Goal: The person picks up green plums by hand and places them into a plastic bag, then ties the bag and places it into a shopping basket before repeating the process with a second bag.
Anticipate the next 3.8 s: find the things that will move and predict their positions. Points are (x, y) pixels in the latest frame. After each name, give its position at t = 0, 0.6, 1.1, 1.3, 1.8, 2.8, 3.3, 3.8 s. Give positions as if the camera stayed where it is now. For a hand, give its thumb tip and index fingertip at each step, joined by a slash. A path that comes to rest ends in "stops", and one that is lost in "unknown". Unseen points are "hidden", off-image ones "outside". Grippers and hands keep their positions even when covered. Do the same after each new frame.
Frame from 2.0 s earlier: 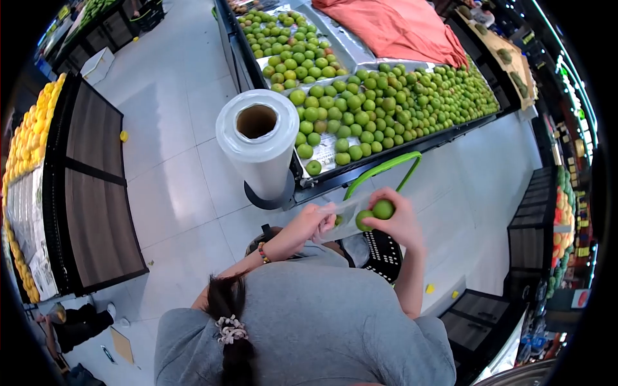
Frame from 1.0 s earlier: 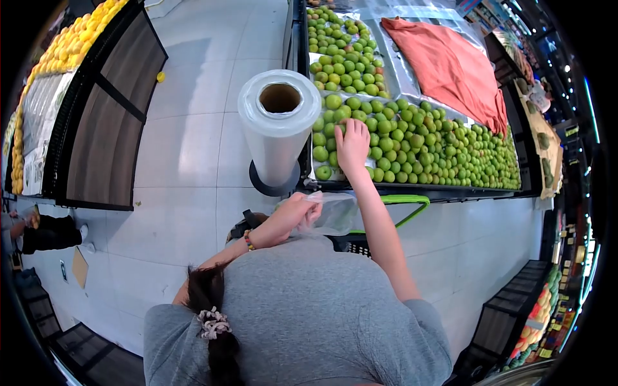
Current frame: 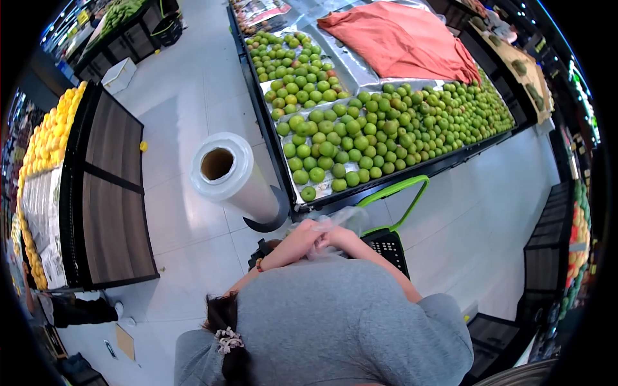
clear plastic bag: (336, 228) (371, 252) (381, 253) (382, 250) (381, 245) (370, 227) (351, 230) (355, 243)
left hand: (328, 222)/(319, 244) (378, 239)/(360, 256) (384, 234)/(366, 250) (384, 232)/(365, 249) (376, 224)/(361, 244) (352, 208)/(343, 232) (329, 209)/(326, 234) (335, 218)/(329, 242)
right hand: (311, 243)/(312, 238) (356, 243)/(357, 244) (365, 243)/(362, 248) (367, 240)/(364, 247) (364, 228)/(364, 240) (400, 164)/(397, 147) (361, 127)/(368, 107) (374, 142)/(377, 122)

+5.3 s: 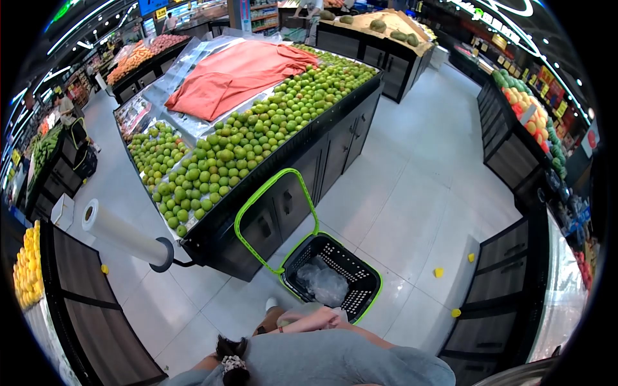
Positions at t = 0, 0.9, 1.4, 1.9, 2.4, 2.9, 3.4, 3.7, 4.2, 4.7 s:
clear plastic bag: (309, 317) (310, 306) (295, 273) (229, 264) (204, 256) (206, 235) (205, 235) (198, 231) (219, 253) (242, 259)
yellow-green plum: hidden hidden hidden (185, 178) (179, 185) (174, 190) stops
left hand: (337, 311)/(330, 323) (333, 289)/(329, 302) (276, 252)/(274, 265) (230, 253)/(230, 268) (201, 241)/(203, 256) (198, 231)/(199, 242) (196, 233)/(196, 242) (188, 227)/(189, 239) (212, 237)/(207, 255) (223, 238)/(218, 253)
right hand: (312, 316)/(311, 313) (315, 318)/(313, 314) (300, 291)/(298, 285) (183, 191)/(179, 177) (180, 163)/(171, 155) (189, 192)/(189, 197) (195, 200)/(194, 178) (195, 202)/(193, 194) (246, 278)/(246, 278) (244, 273)/(246, 272)

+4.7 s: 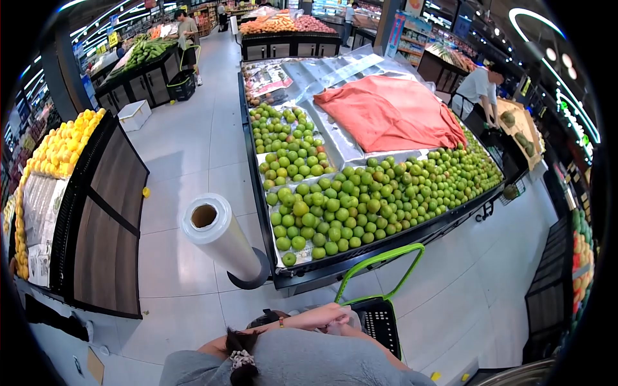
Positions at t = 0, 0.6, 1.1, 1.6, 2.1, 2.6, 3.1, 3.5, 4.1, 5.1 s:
clear plastic bag: (340, 321) (340, 305) (332, 296) (347, 300) (369, 341) (376, 368) (390, 377) (391, 356) (375, 292) (364, 268)
green plum: hidden (338, 302) (325, 212) hidden hidden hidden hidden hidden hidden hidden
left hand: (350, 309)/(337, 322) (332, 287)/(324, 300) (319, 285)/(304, 307) (345, 311)/(328, 327) (388, 371)/(369, 379) outside (391, 380)/(386, 378) (383, 347)/(390, 338) (361, 269)/(366, 273) (353, 266)/(357, 260)
right hand: (321, 323)/(320, 321) (335, 308)/(335, 298) (329, 221)/(326, 208) (336, 301)/(326, 295) (342, 331)/(336, 333) (336, 362)/(333, 357) (362, 369)/(365, 360) (381, 359)/(383, 351) (367, 299)/(370, 287) (375, 237)/(384, 218)

